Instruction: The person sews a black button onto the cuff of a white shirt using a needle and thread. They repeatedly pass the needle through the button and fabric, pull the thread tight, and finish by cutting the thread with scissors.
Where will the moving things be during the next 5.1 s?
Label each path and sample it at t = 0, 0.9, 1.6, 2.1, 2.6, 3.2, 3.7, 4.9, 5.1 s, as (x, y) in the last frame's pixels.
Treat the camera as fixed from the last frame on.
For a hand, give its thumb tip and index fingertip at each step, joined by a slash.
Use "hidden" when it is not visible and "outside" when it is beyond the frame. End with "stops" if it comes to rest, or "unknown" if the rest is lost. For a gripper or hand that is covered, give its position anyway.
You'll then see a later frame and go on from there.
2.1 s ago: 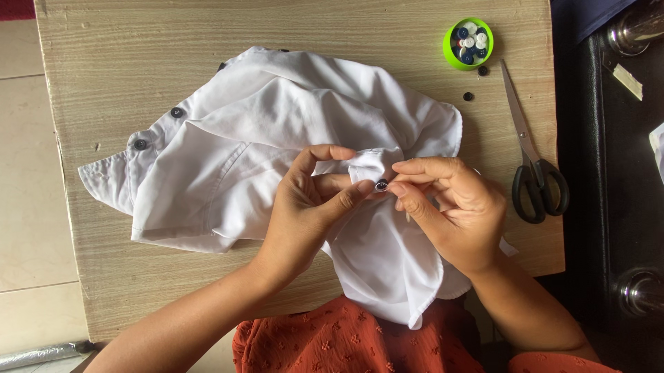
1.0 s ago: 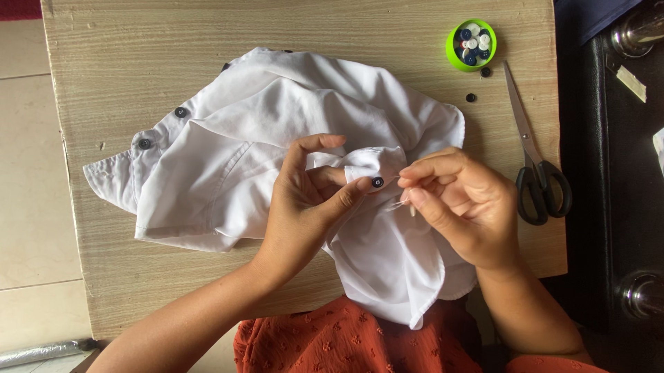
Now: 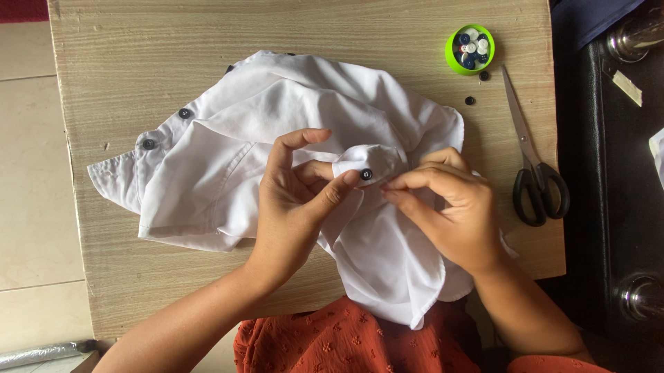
needle with white thread: (381, 189) (410, 201) (383, 183) (378, 184) (375, 185) (382, 182) (396, 179) (403, 173) (403, 174)
black button: (366, 174) (369, 178) (375, 183) (378, 186) (378, 190) (379, 191) (374, 182) (374, 185) (376, 189)
left hand: (348, 178)/(326, 136) (352, 179)/(334, 140) (359, 184)/(342, 145) (365, 196)/(348, 143) (362, 191)/(344, 144) (362, 187)/(337, 153) (355, 179)/(333, 142) (356, 182)/(333, 145) (358, 183)/(336, 146)
right hand: (387, 195)/(394, 184) (427, 211)/(432, 211) (395, 188)/(386, 171) (383, 189)/(383, 170) (381, 195)/(381, 176) (387, 199)/(389, 175) (402, 181)/(407, 163) (418, 183)/(415, 175) (411, 176)/(413, 165)

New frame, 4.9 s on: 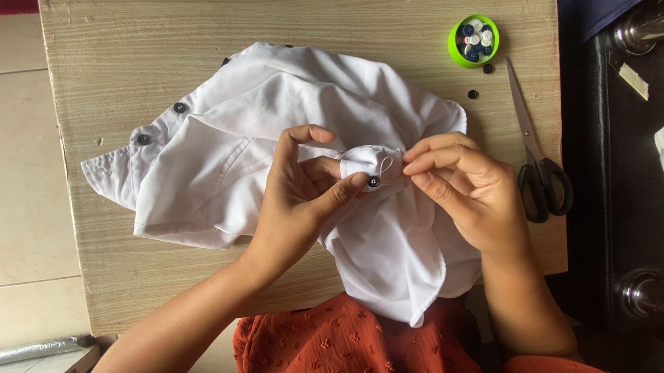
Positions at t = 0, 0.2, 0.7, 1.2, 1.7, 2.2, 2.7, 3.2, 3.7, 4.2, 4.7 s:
white shirt: (301, 159) (300, 158) (300, 157) (298, 157) (298, 157) (299, 157) (303, 160) (302, 158) (301, 158) (302, 157) (354, 152)
needle with white thread: (404, 169) (403, 170) (400, 187) (437, 163) (455, 167) (481, 159) (417, 179) (392, 185) (408, 186) (397, 186) hidden
black button: (373, 181) (375, 185) (381, 193) (383, 195) (382, 194) (380, 192) (379, 190) (380, 190) (379, 189) (382, 196) (411, 185)
left hand: (355, 178)/(331, 140) (358, 179)/(335, 141) (364, 188)/(343, 148) (365, 190)/(344, 149) (367, 190)/(346, 151) (363, 190)/(344, 153) (363, 188)/(344, 138) (363, 189)/(345, 140) (362, 187)/(342, 139) (367, 193)/(349, 147) (442, 218)/(432, 194)
right hand: (419, 180)/(416, 171) (412, 172)/(414, 161) (402, 188)/(408, 180) (436, 163)/(432, 158) (507, 127)/(490, 134) (569, 115)/(555, 137) (438, 185)/(427, 172) (391, 185)/(398, 177) (401, 206)/(404, 182) (405, 189)/(409, 199) (435, 205)/(441, 205)

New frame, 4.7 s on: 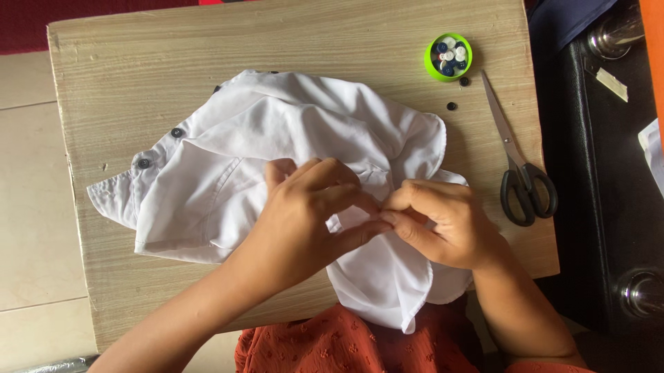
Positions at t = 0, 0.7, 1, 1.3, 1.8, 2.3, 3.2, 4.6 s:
white shirt: (294, 181) (290, 189) (292, 189) (295, 190) (289, 192) (285, 189) stops
black-handled scissors: (514, 155) (514, 155) (494, 131) (492, 143) (497, 208) (426, 253) (410, 227) (482, 281)
needle with white thread: hidden hidden hidden hidden hidden (356, 157) (358, 156) (310, 145)
black button: (359, 202) (391, 184) (388, 178) (384, 177) (384, 172) (372, 164) (371, 167) (387, 190)
left hand: (386, 230)/(373, 208) (386, 179)/(386, 174) (382, 172)/(380, 171) (376, 164)/(373, 167) (362, 153)/(365, 156) (350, 145)/(353, 148) (354, 173)/(354, 169) (289, 152)/(296, 150)
right hand: (384, 217)/(390, 216) (479, 183)/(486, 170) (482, 189)/(505, 167) (489, 199)/(499, 182) (481, 305)/(439, 280) (472, 261)/(410, 284) (469, 264)/(397, 305) (487, 329)/(480, 311)

